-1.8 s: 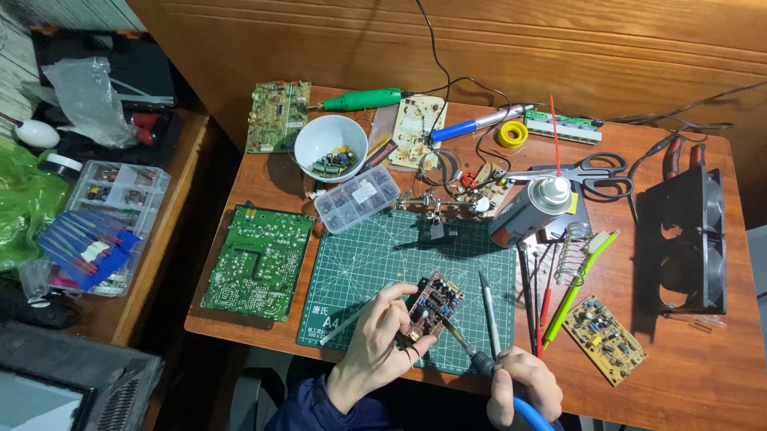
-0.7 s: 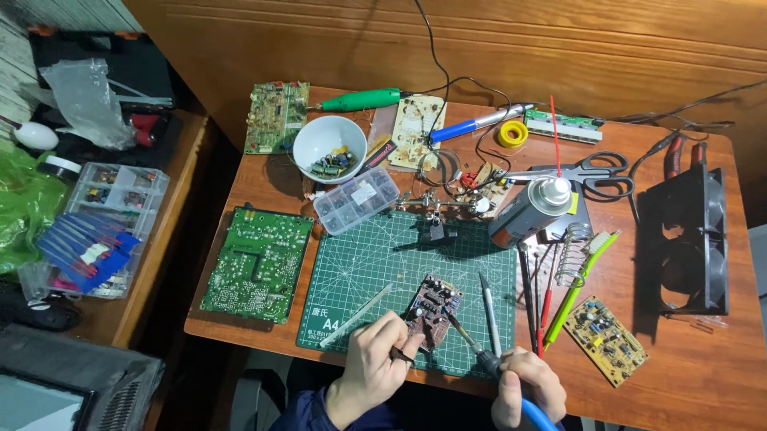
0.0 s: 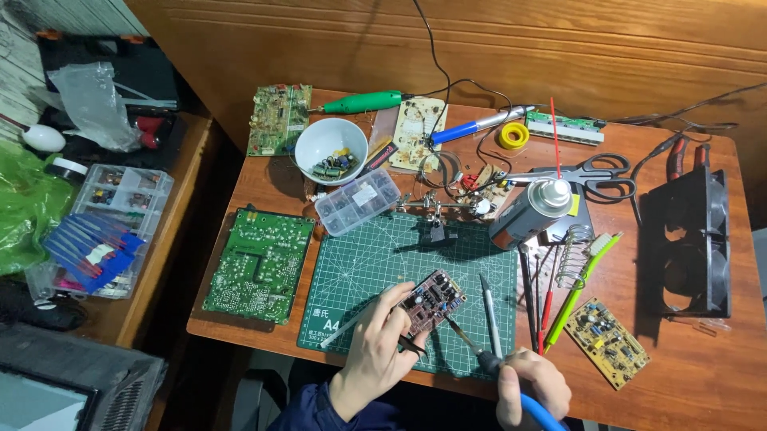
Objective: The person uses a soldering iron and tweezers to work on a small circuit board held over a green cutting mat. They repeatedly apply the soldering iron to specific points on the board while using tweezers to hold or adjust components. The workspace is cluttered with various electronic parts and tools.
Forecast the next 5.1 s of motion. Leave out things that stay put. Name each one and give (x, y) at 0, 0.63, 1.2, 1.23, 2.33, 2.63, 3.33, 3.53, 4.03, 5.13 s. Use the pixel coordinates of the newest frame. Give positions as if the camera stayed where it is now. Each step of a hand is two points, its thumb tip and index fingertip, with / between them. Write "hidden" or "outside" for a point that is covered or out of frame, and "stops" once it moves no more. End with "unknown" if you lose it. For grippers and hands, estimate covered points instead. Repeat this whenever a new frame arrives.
right hand: (504, 364)/(499, 374) (497, 362)/(493, 373) (490, 358)/(489, 371) (490, 358)/(489, 371) (494, 360)/(502, 377) (484, 355)/(495, 375) (493, 357)/(501, 375) (490, 357)/(496, 372) (491, 357)/(495, 373) (484, 354)/(492, 373)

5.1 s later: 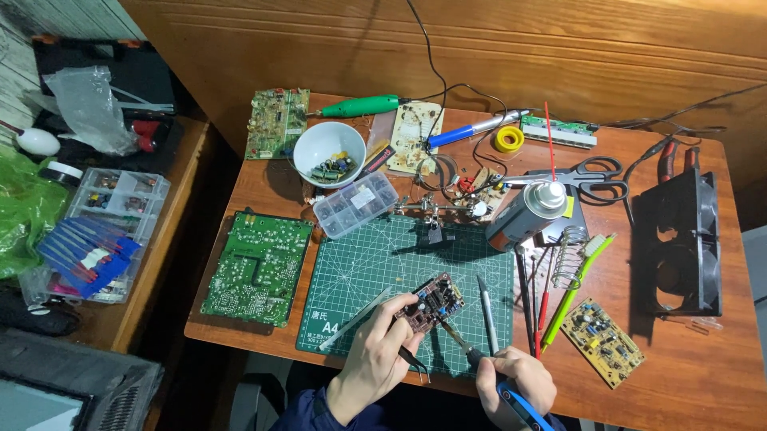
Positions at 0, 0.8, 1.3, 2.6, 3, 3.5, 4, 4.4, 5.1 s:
right hand: (483, 355)/(491, 373) (485, 355)/(493, 369) (478, 358)/(485, 371) (475, 361)/(483, 374) (474, 360)/(481, 372) (477, 361)/(483, 374) (469, 369)/(479, 383) (471, 367)/(481, 381) (479, 377)/(497, 365)

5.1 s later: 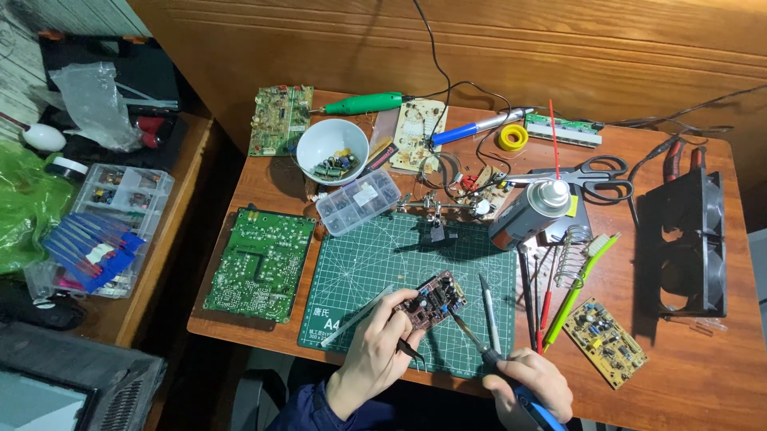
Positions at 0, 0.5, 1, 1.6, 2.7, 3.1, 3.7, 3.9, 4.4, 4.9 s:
blue soldering iron with display: (507, 377) (495, 381) (489, 378) (493, 380) (488, 376) (489, 377) (488, 376) (487, 377) (488, 380) (503, 383)
right hand: (480, 375)/(498, 363) (486, 357)/(496, 383) (478, 357)/(492, 378) (485, 354)/(496, 385) (478, 355)/(487, 377) (479, 355)/(489, 378) (475, 355)/(483, 373) (472, 358)/(483, 374) (474, 361)/(481, 377) (498, 365)/(500, 379)

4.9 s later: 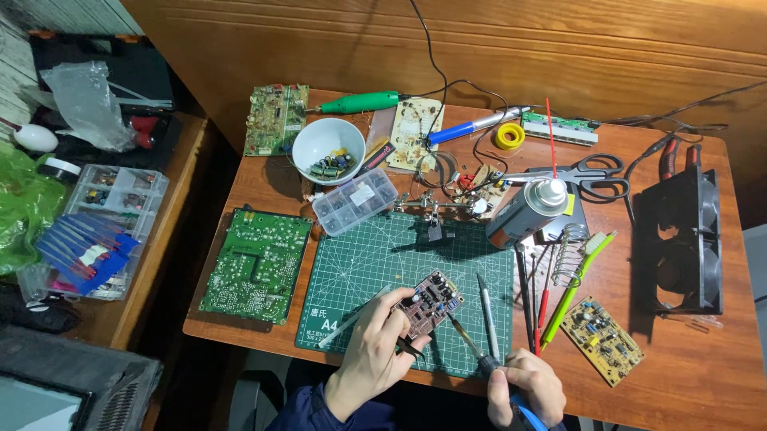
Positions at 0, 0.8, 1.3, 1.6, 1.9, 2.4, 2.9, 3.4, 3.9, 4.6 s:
black curved tweezers: (409, 347) (410, 348) (409, 348) (409, 347) (410, 346) (410, 347) (409, 347) (416, 335) (416, 326) (418, 320)
left hand: (426, 338)/(401, 338) (425, 334)/(400, 338) (424, 333)/(401, 337) (422, 332)/(401, 338) (425, 334)/(401, 336) (425, 335)/(401, 336) (417, 336)/(399, 339) (421, 334)/(405, 333) (429, 320)/(410, 322) (426, 314)/(424, 294)

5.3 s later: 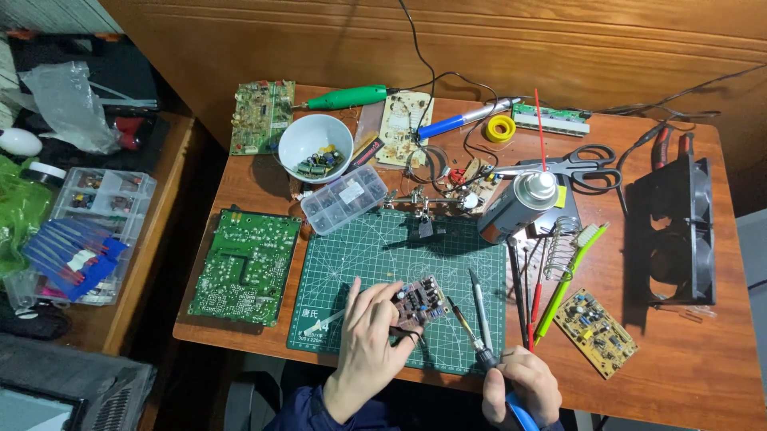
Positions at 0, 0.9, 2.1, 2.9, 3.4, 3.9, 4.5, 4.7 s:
black curved tweezers: (405, 332) (418, 342) (417, 333) (400, 325) (405, 321) stops
left hand: (415, 328)/(394, 324) (419, 345)/(417, 337) (413, 341)/(414, 327) (394, 326)/(396, 312) (393, 325)/(397, 310) (402, 328)/(402, 315) stops
right hand: (496, 371)/(505, 370) (498, 374)/(511, 362) (497, 378)/(509, 359) (483, 353)/(494, 345) (475, 355)/(487, 358) stops

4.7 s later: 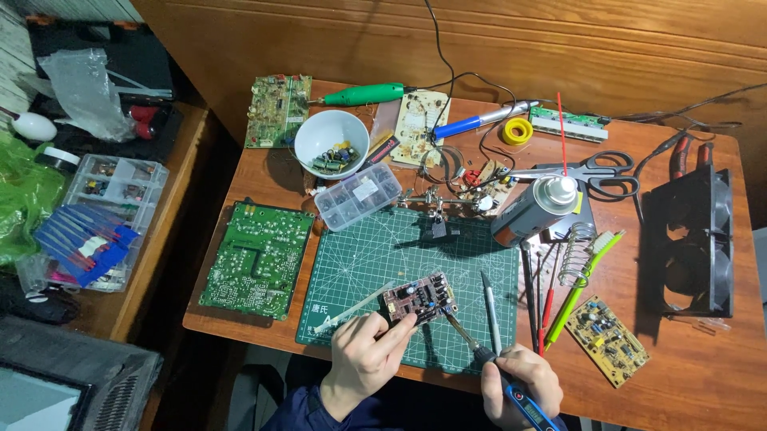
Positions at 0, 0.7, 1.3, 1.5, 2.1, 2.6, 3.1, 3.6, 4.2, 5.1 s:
blue soldering iron with display: (501, 374) (501, 374) (501, 374) (501, 374) (495, 376) (488, 375) (486, 375) (484, 378) stops
black curved tweezers: (421, 320) (420, 319) (416, 318) (399, 311) (411, 330) stops
left hand: (412, 325)/(412, 313) (413, 326)/(414, 315) (408, 325)/(408, 315) (400, 319)/(390, 316) (427, 327)/(399, 328) stops
right hand: (488, 358)/(498, 365) (488, 359)/(497, 364) (489, 358)/(497, 363) (489, 359)/(496, 363) (482, 359)/(489, 367) (474, 357)/(482, 367) (470, 355)/(477, 362) (472, 361)/(477, 371) (465, 362)/(471, 372) (467, 364)/(471, 374)

